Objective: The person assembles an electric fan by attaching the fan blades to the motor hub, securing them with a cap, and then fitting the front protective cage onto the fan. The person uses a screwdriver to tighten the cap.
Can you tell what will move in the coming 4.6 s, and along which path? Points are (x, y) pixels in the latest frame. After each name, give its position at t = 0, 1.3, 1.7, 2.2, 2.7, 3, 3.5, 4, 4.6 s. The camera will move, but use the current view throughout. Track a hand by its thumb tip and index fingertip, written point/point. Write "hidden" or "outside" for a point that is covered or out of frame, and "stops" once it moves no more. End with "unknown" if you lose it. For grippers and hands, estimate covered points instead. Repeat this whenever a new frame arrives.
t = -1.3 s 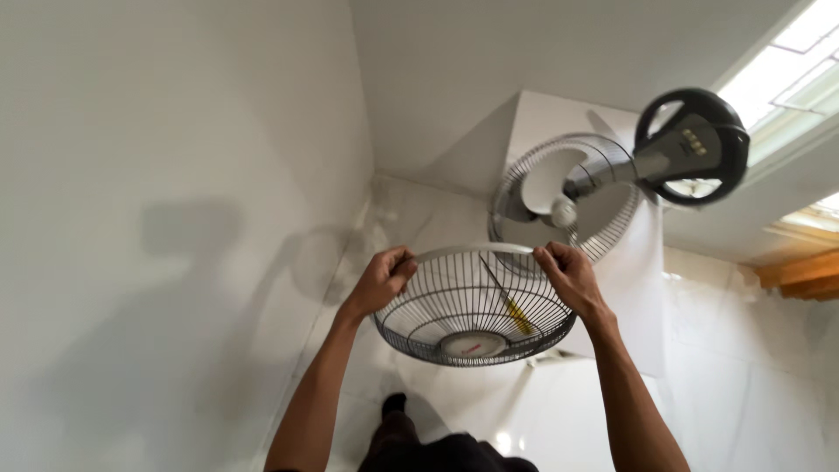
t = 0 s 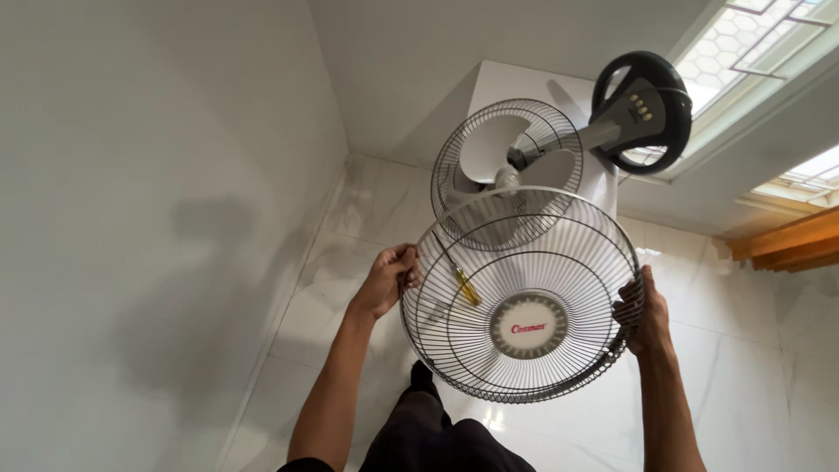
round wire front fan cage: (522, 295) (569, 225) (563, 235) (555, 272) (555, 281) (543, 283) (521, 273) (510, 289) (535, 267)
left hand: (415, 248)/(417, 259) (457, 230)/(463, 236) (447, 217)/(460, 219) (491, 217)/(485, 217) (516, 236)/(502, 251) (507, 250)/(496, 264) (460, 272)/(453, 284) (414, 280)/(416, 290) (433, 247)/(437, 261)
right hand: (651, 268)/(631, 285) (683, 223)/(665, 244) (670, 200)/(657, 221) (617, 202)/(605, 218) (584, 217)/(601, 240) (576, 227)/(595, 246) (641, 215)/(624, 201) (620, 247)/(589, 252) (641, 224)/(632, 244)

